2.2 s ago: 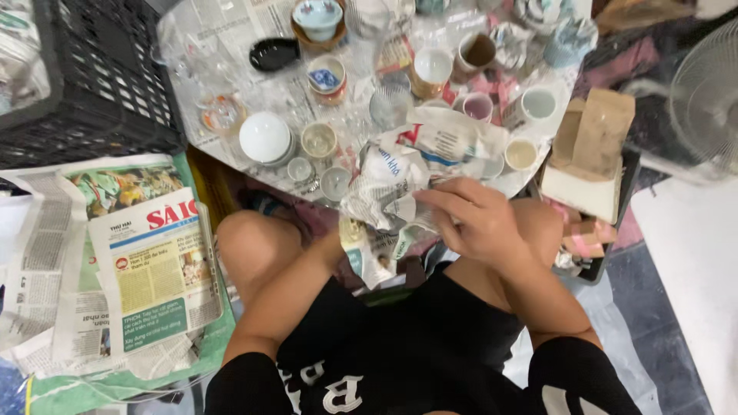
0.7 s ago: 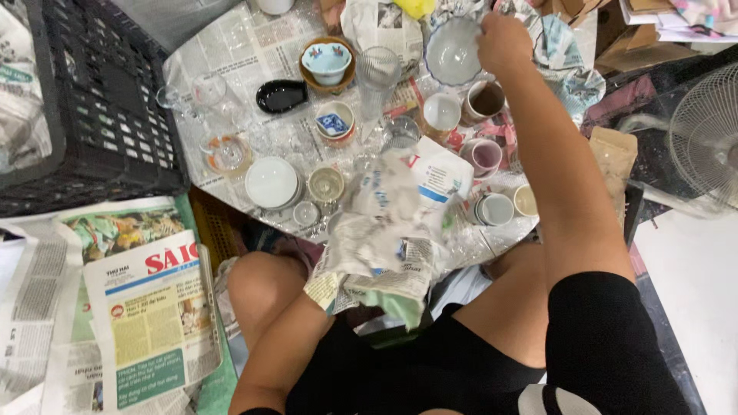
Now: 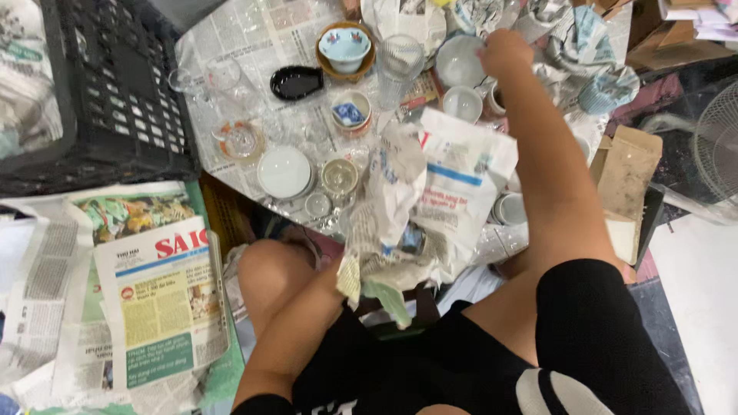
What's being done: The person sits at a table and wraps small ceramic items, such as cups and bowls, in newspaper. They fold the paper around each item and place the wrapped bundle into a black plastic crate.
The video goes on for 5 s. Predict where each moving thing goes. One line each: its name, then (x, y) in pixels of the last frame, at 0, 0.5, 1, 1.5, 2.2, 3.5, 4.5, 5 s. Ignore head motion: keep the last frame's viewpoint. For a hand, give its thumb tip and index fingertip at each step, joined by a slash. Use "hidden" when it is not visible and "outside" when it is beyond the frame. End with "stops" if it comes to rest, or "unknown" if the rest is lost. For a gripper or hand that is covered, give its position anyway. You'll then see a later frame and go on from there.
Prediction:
crumpled newspaper sheet: (417, 207) (390, 192) (403, 206) (337, 264) (351, 271) (312, 310) (283, 392) (291, 330)
white scalloped bowl with blue rim: (461, 61) (459, 81) (459, 81) (459, 81) hidden hidden hidden hidden
left hand: (375, 223)/(390, 189) (357, 219)/(365, 185) (366, 271)/(341, 204) (247, 251)/(242, 242) (300, 333)/(294, 302) (228, 328)/(229, 323) (198, 355)/(205, 340) (230, 349)/(228, 337)
right hand: (479, 51)/(491, 47) (456, 188)/(425, 166) (470, 239)/(461, 212) (446, 252)/(447, 234) (426, 242)/(416, 234) (386, 288)/(385, 284) (347, 319)/(325, 302) (356, 280)/(344, 261)

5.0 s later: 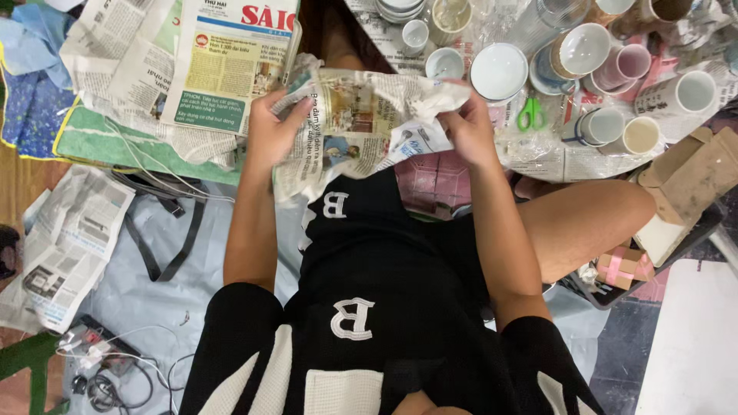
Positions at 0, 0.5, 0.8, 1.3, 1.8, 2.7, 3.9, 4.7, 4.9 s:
crumpled newspaper sheet: (363, 124) (360, 176) (357, 178) (365, 179) (371, 175) (385, 164) (415, 163) (395, 174) (402, 177)
left hand: (311, 105)/(311, 96) (307, 185)/(314, 180) (299, 201)/(316, 194) (364, 188)/(357, 170) (361, 164)/(363, 143) (381, 147)/(373, 144) (352, 152)/(347, 133) (372, 140)/(360, 103) (401, 163)/(384, 158)
right hand: (437, 113)/(437, 89) (413, 165)/(402, 152) (417, 167)/(394, 161) (396, 158)/(396, 156) (391, 166)/(394, 159) (422, 150)/(428, 113) (489, 116)/(494, 111) (468, 125)/(470, 120) (453, 134)/(459, 123)

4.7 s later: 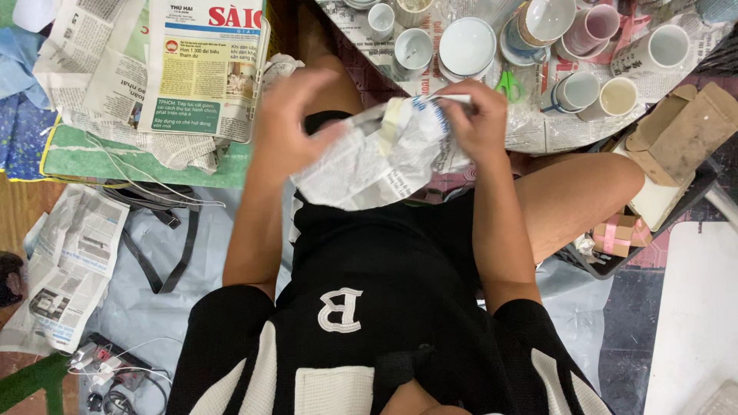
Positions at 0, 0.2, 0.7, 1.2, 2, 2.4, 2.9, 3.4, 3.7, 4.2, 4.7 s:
crumpled newspaper sheet: (371, 156) (380, 158) (361, 90) (378, 99) (353, 94) (356, 110) (363, 142) (367, 142) (371, 136) (380, 151) (427, 156)
left hand: (342, 122)/(326, 85) (377, 144)/(360, 140) (345, 107)/(340, 98) (350, 110)/(336, 89) (334, 102)/(327, 88) (328, 114)/(324, 108) (336, 145)/(334, 140) (325, 138)/(337, 141) (343, 124)/(343, 109) (357, 123)/(355, 117) (402, 122)/(403, 115)
right hand: (441, 98)/(442, 93) (426, 109)/(431, 97) (412, 127)/(405, 94) (383, 120)/(391, 97) (396, 110)/(395, 110) (398, 112)/(397, 97) (423, 107)/(419, 115) (387, 119)/(385, 101) (393, 119)/(392, 92) (401, 115)/(405, 121) (457, 109)/(455, 99)

